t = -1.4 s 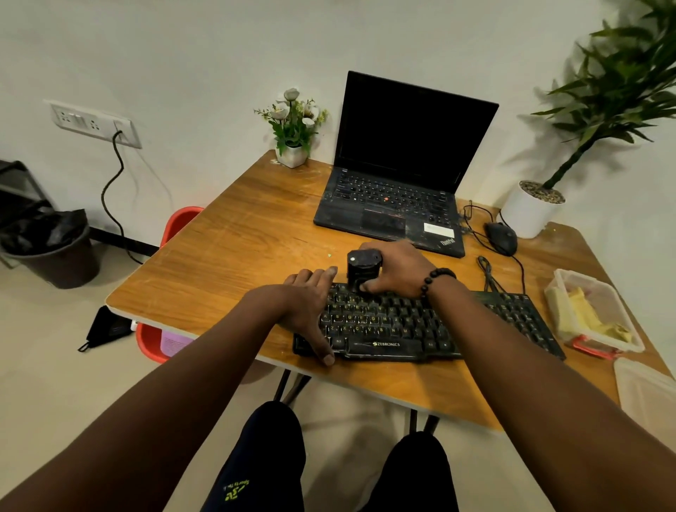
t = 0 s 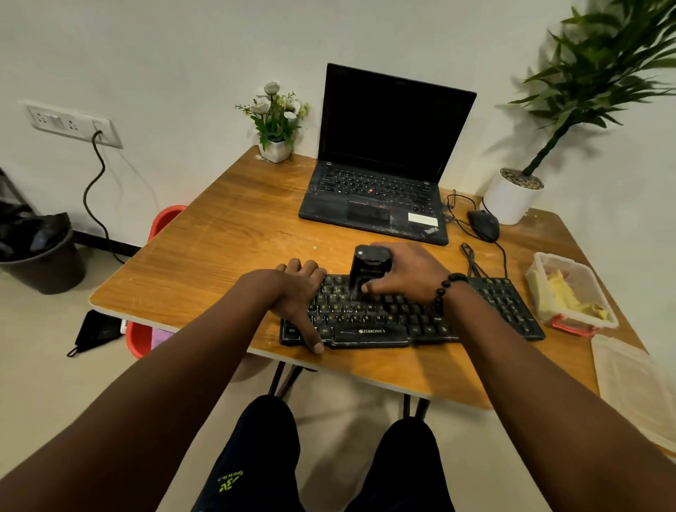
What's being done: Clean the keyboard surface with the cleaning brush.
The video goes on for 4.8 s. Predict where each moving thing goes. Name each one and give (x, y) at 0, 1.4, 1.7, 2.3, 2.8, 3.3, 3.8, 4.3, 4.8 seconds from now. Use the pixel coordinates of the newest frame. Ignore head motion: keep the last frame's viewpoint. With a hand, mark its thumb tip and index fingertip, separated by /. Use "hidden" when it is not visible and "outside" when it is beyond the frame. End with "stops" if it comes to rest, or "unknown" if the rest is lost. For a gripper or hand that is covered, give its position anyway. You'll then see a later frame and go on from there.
black cleaning brush: (370, 268) (374, 274) (372, 276) (390, 298) (389, 291) (372, 306) (359, 300) (361, 285) (359, 285)
left hand: (318, 350)/(327, 271) (320, 353)/(329, 271) (320, 353)/(329, 271) (320, 353)/(329, 271) (321, 355)/(330, 274) (321, 355)/(329, 274) (321, 356)/(327, 271) (311, 361)/(310, 265) (300, 360)/(306, 265)
right hand: (361, 287)/(362, 266) (368, 297)/(366, 275) (371, 297)/(369, 278) (387, 320)/(381, 298) (376, 312)/(379, 283) (370, 322)/(361, 295) (354, 321)/(349, 295) (354, 305)/(352, 278) (352, 299)/(352, 269)

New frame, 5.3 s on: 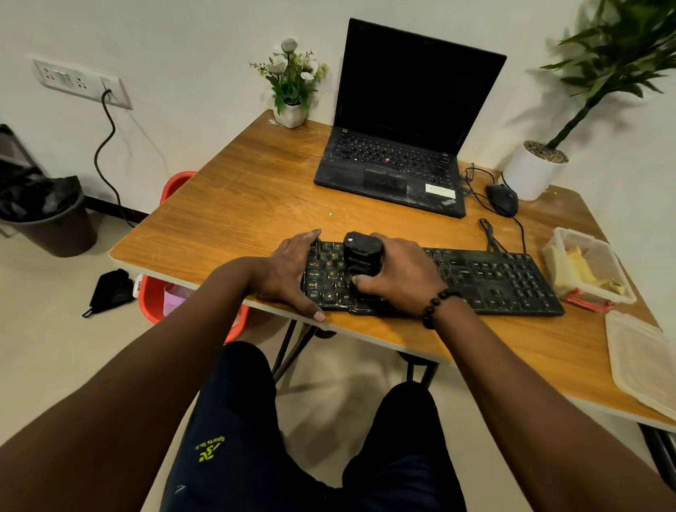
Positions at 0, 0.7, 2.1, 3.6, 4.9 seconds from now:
black cleaning brush: (362, 258) (355, 256) (366, 272) (368, 261) (342, 244)
right hand: (350, 280)/(356, 252) (351, 276)/(348, 246) (350, 291)/(354, 257) (355, 280)/(359, 247) (343, 263)/(337, 236)

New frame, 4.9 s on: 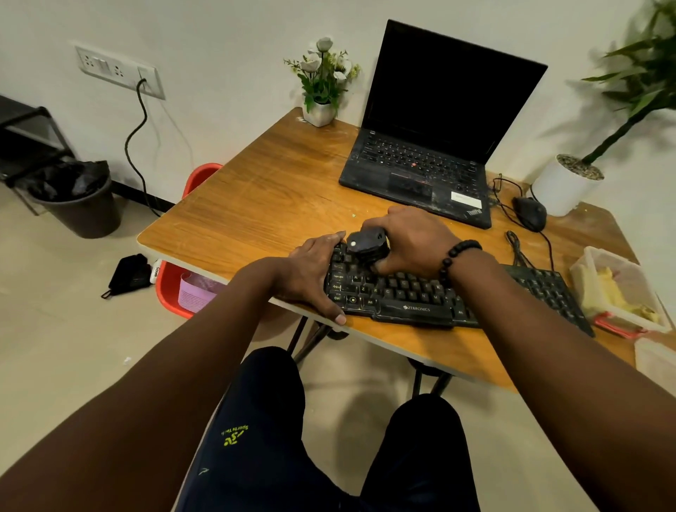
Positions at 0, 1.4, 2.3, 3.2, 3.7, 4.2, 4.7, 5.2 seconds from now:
black cleaning brush: (367, 247) (366, 249) (402, 248) (378, 230) (370, 232) (379, 232) (372, 222) (350, 232)
left hand: (344, 321)/(346, 231) (345, 319)/(346, 231) (345, 319)/(345, 228) (344, 318)/(344, 226) (345, 318)/(344, 226) (345, 317)/(345, 226) (343, 317)/(342, 225) (327, 318)/(331, 219)
right hand: (366, 267)/(361, 239) (358, 266)/(360, 244) (399, 266)/(399, 245) (372, 237)/(375, 211) (360, 242)/(364, 215) (370, 245)/(375, 222) (363, 240)/(366, 218) (343, 248)/(345, 225)

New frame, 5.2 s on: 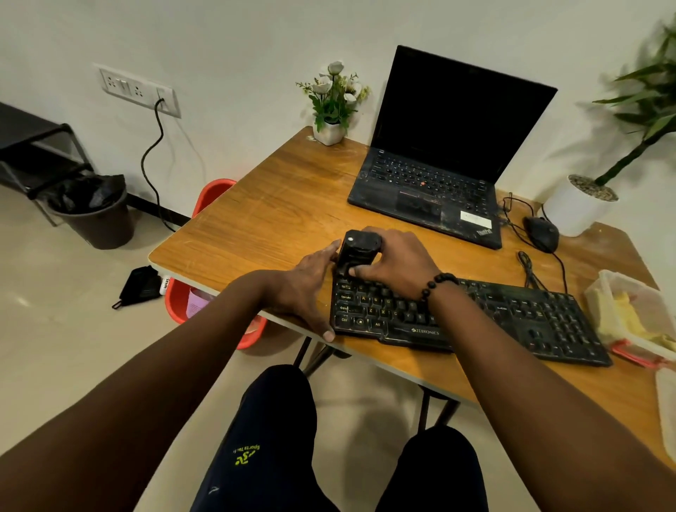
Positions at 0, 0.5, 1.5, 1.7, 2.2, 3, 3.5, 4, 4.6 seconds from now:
black cleaning brush: (358, 252) (353, 245) (356, 257) (369, 240) (358, 259) (368, 259) (375, 272) (363, 290) (383, 285)
left hand: (334, 340)/(340, 239) (339, 336)/(339, 242) (350, 338)/(341, 243) stops
right hand: (351, 269)/(353, 246) (350, 252)/(352, 233) (348, 276)/(361, 258) (358, 263)/(369, 242) (350, 281)/(355, 257) (357, 277)/(360, 247) (362, 295)/(363, 261) (351, 312)/(352, 275) (375, 309)/(375, 276)

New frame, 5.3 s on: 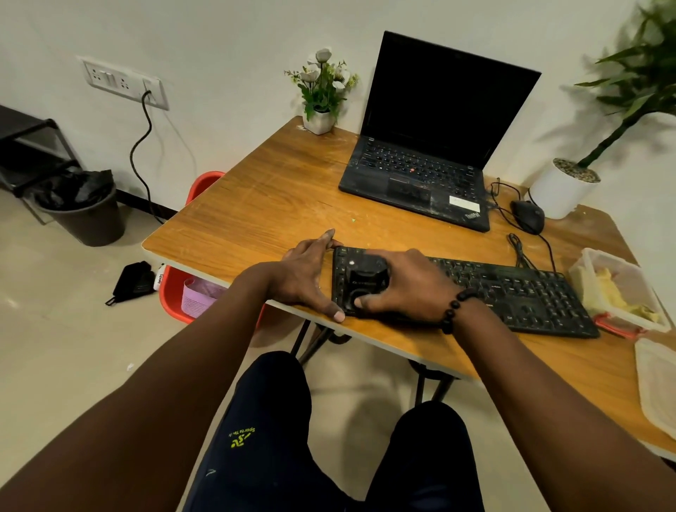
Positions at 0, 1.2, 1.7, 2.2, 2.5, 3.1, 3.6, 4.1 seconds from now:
black cleaning brush: (367, 279) (350, 243) (371, 228) (394, 271) (436, 267) (456, 330) (471, 328) (435, 314)
left hand: (342, 316)/(333, 226) (341, 318)/(331, 228) (342, 316)/(336, 227) (345, 315)/(341, 228) (360, 323)/(363, 232) (378, 327)/(376, 234) stops
right hand: (354, 302)/(349, 263) (340, 265)/(341, 239) (360, 247)/(367, 226) (382, 288)/(389, 256) (416, 278)/(433, 260) (431, 325)/(459, 324) (440, 321)/(469, 316) (415, 314)/(442, 306)

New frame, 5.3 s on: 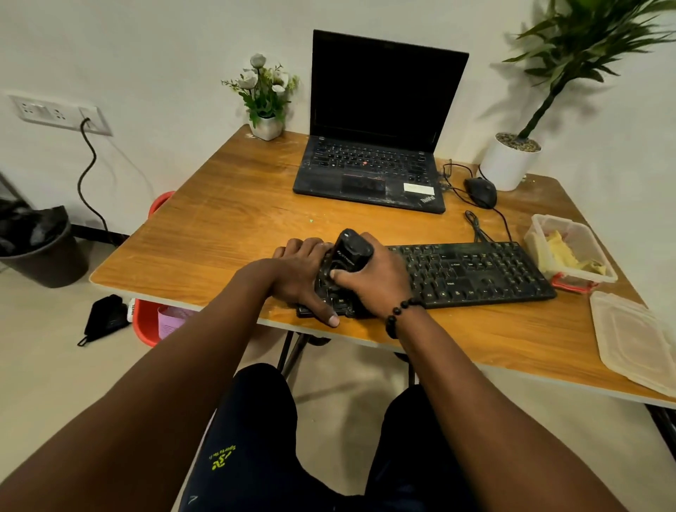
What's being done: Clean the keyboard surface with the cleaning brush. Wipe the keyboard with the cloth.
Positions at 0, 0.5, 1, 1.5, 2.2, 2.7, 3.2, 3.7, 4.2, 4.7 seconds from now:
black cleaning brush: (348, 255) (471, 233) (413, 268) (499, 276) (511, 323) (554, 335) stops
yellow cloth: (564, 253) (564, 253) (564, 253) (564, 253) (564, 253) (564, 253) (564, 253) (564, 253) (564, 253) (554, 218)
left hand: (335, 323)/(335, 242) (334, 322)/(335, 241) (359, 320)/(356, 237) (372, 308)/(358, 231) (427, 303)/(434, 269) (529, 348)/(534, 323) (531, 357)/(536, 326) (520, 297)/(520, 293) (510, 253)/(503, 234) (517, 292)/(479, 230)
right hand: (330, 271)/(345, 246) (455, 247)/(482, 231) (398, 281)/(421, 255) (474, 287)/(505, 276) (509, 313)/(526, 327) (556, 326)/(539, 332) (571, 329)/(571, 341) (592, 284)/(589, 278) (560, 249)/(570, 236) (552, 222)/(570, 215)

